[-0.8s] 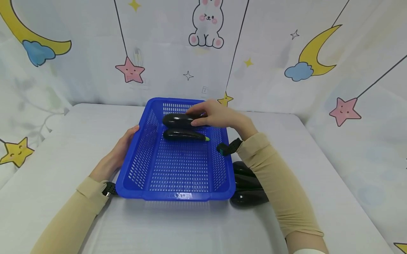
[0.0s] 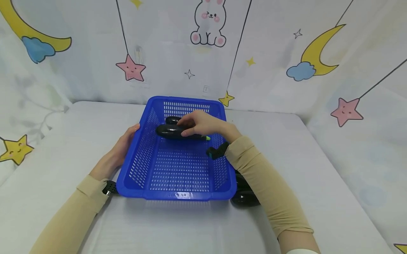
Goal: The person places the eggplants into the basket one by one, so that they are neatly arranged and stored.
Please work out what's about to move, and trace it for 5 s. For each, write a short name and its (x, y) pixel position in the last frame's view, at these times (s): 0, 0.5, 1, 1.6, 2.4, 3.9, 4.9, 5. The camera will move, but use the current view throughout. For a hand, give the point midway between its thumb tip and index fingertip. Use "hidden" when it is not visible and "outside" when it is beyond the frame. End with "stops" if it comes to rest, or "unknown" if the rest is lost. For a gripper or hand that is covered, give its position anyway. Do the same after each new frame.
dark purple eggplant with green stem: (179, 131) (182, 141) (183, 143) stops
right hand: (180, 131) (182, 140) (183, 142) (184, 142) (184, 136) (226, 129) (253, 155) (254, 156)

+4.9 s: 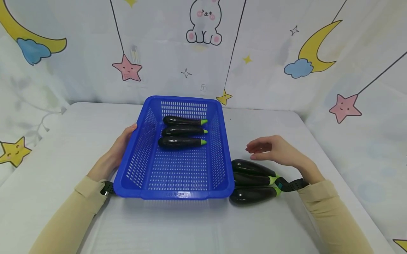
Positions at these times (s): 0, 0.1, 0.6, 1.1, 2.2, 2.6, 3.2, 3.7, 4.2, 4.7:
right hand: (251, 154) (251, 154) (252, 158) (251, 163) (248, 167) (248, 167) (248, 166) (248, 165) stops

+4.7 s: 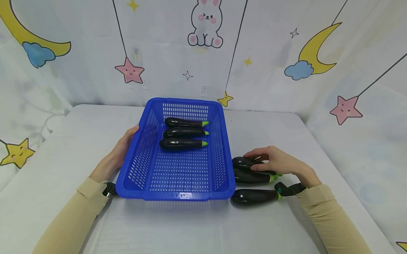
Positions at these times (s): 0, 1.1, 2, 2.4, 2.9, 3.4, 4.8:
dark purple eggplant with green stem: (253, 165) (253, 160) (253, 158) (253, 156) (253, 155) (253, 154) (255, 151)
right hand: (249, 164) (250, 159) (251, 156) (252, 155) (253, 154) (253, 153) (255, 150)

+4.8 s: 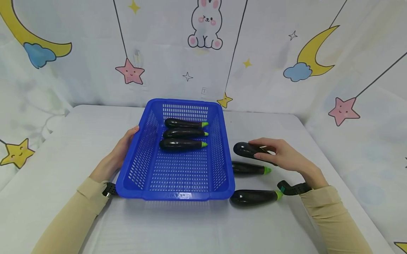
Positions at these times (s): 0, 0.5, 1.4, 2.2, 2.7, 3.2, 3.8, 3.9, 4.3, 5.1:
dark purple eggplant with green stem: (254, 152) (255, 150) (255, 149) (250, 148) (242, 147) (234, 146) (228, 144) (226, 144) (221, 143) (211, 142)
right hand: (254, 151) (255, 150) (256, 147) (251, 147) (243, 147) (233, 147) (227, 144) (226, 143) (219, 142) (209, 142)

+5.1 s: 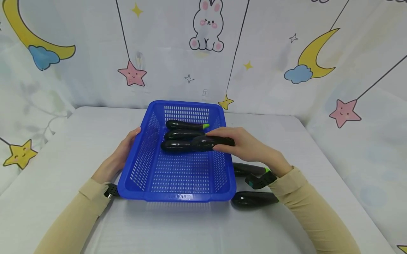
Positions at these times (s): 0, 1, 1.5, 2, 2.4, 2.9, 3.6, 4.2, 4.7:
dark purple eggplant with green stem: (212, 143) (192, 135) (185, 138) (180, 148) (184, 154) stops
right hand: (211, 143) (192, 136) (179, 139) (174, 147) (177, 154) (178, 155) (179, 153) (178, 151) (180, 148)

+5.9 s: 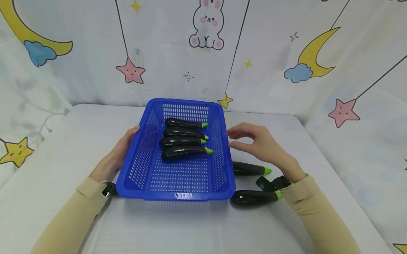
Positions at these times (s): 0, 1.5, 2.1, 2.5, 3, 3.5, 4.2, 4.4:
dark purple eggplant with green stem: (247, 169) (246, 166) (246, 166) (246, 163) (242, 155) (242, 147) (240, 132) (242, 130)
dark purple eggplant with green stem: (254, 198) (254, 198) (254, 194) (254, 192) (253, 183) stops
right hand: (230, 139) (239, 169) (239, 168) (238, 166) (237, 158) (236, 149) (237, 134) (239, 132)

